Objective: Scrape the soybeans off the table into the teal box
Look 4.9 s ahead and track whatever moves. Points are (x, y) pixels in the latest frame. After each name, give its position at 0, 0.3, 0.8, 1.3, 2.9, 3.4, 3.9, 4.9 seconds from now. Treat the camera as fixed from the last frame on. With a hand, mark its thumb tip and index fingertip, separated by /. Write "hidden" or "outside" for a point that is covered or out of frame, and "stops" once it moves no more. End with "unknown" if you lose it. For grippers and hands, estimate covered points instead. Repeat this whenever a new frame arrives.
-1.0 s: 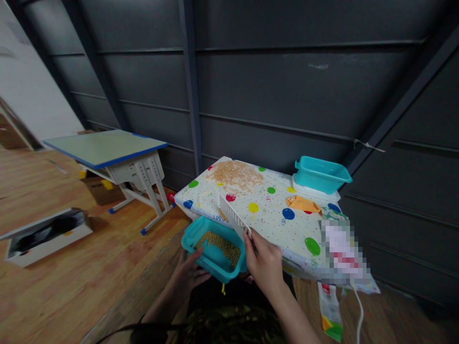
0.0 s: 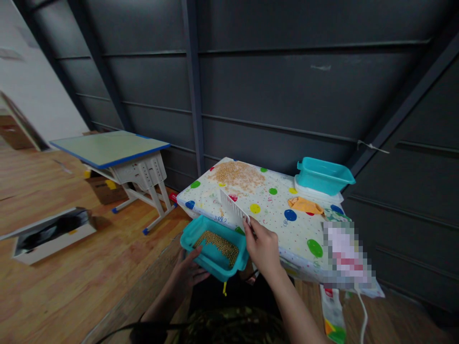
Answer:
teal plastic box: (214, 248) (214, 248) (212, 249) (213, 249) (219, 260) (216, 258) (218, 259) (223, 264)
white slotted plastic scraper: (233, 210) (230, 215) (227, 223) (247, 215) (252, 175) (248, 183) (261, 177) (262, 177)
left hand: (202, 246)/(194, 242) (202, 245)/(194, 242) (203, 245)/(193, 242) (203, 246)/(193, 242) (203, 255)/(191, 253) (202, 254)/(187, 251) (204, 255)/(190, 253) (206, 258)/(199, 255)
right hand: (247, 223)/(241, 217) (243, 228)/(236, 223) (242, 238)/(232, 233) (264, 225)/(260, 227) (262, 175)/(262, 177) (260, 183)/(259, 185) (273, 176)/(273, 179) (270, 183)/(271, 185)

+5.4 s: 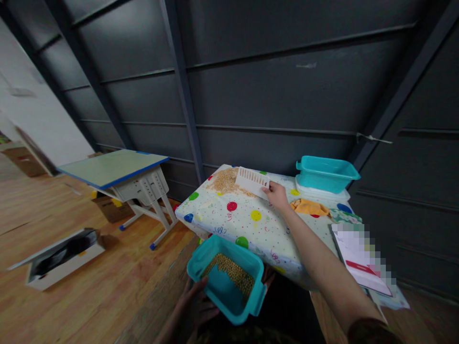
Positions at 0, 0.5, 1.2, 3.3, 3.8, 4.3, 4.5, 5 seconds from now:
white slotted plastic scraper: (253, 183) (248, 182) (243, 189) (238, 195) (239, 197) (240, 198) (243, 193) (245, 192)
right hand: (263, 188)/(266, 192) (260, 188)/(265, 193) (255, 191)/(257, 194) (251, 196)/(257, 199) (250, 197)/(256, 200) (251, 199)/(253, 199) (255, 196)/(255, 195) unknown

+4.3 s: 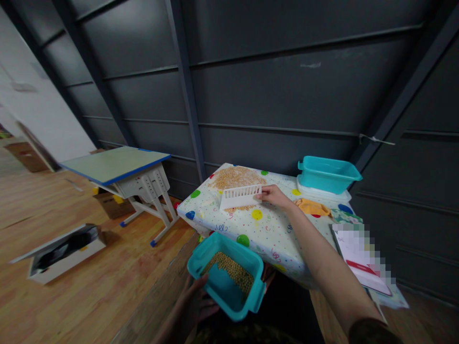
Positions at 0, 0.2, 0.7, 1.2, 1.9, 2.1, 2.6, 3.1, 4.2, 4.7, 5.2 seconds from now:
white slotted plastic scraper: (241, 197) (244, 192) (246, 191) (249, 190) (247, 194) (248, 194) (249, 193) (248, 195) (248, 196) (247, 198) (248, 191)

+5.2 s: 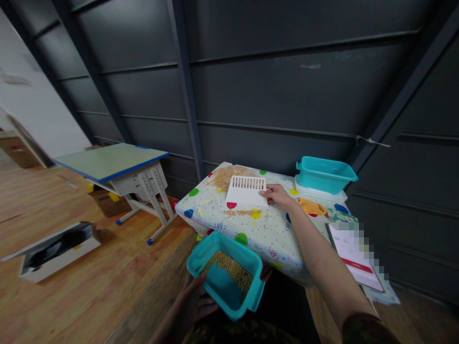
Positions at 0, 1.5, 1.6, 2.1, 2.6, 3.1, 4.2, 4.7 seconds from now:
teal plastic box: (226, 273) (226, 275) (226, 274) (224, 272) (229, 271) (232, 269) (224, 265) (224, 264)
white slotted plastic scraper: (247, 190) (251, 184) (252, 182) (269, 194) (271, 211) (270, 218) (257, 240) (257, 239)
left hand: (208, 268)/(202, 268) (207, 269)/(205, 270) (207, 269)/(205, 271) (207, 267)/(203, 267) (212, 266)/(205, 266) (215, 263)/(210, 262) (208, 264)/(203, 258) (208, 262)/(204, 260)
right hand: (257, 194)/(257, 193) (262, 186)/(264, 188) (262, 185)/(264, 186) (281, 198)/(284, 204) (285, 218)/(284, 229) (283, 231)/(279, 232) (274, 265)/(267, 258) (275, 261)/(269, 255)

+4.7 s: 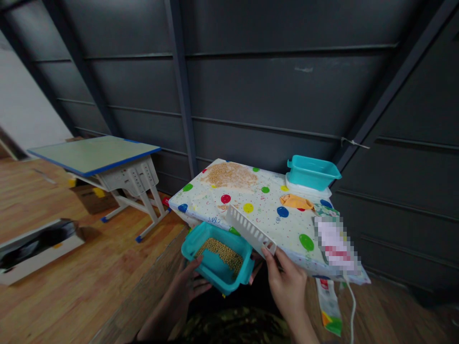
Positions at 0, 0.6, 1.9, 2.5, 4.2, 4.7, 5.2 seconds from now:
teal plastic box: (217, 256) (215, 254) (213, 254) (214, 255) (211, 251) stops
white slotted plastic scraper: (250, 230) (243, 225) (246, 210) (243, 227) (233, 231) (236, 220) (230, 211)
left hand: (202, 254)/(198, 253) (200, 253)/(194, 249) (198, 251)/(190, 249) stops
right hand: (267, 249)/(261, 244) (260, 243)/(253, 239) (260, 223)/(256, 219) (258, 245)/(251, 242) (248, 253)/(238, 247) (247, 241)/(242, 236) (243, 227)/(237, 223)

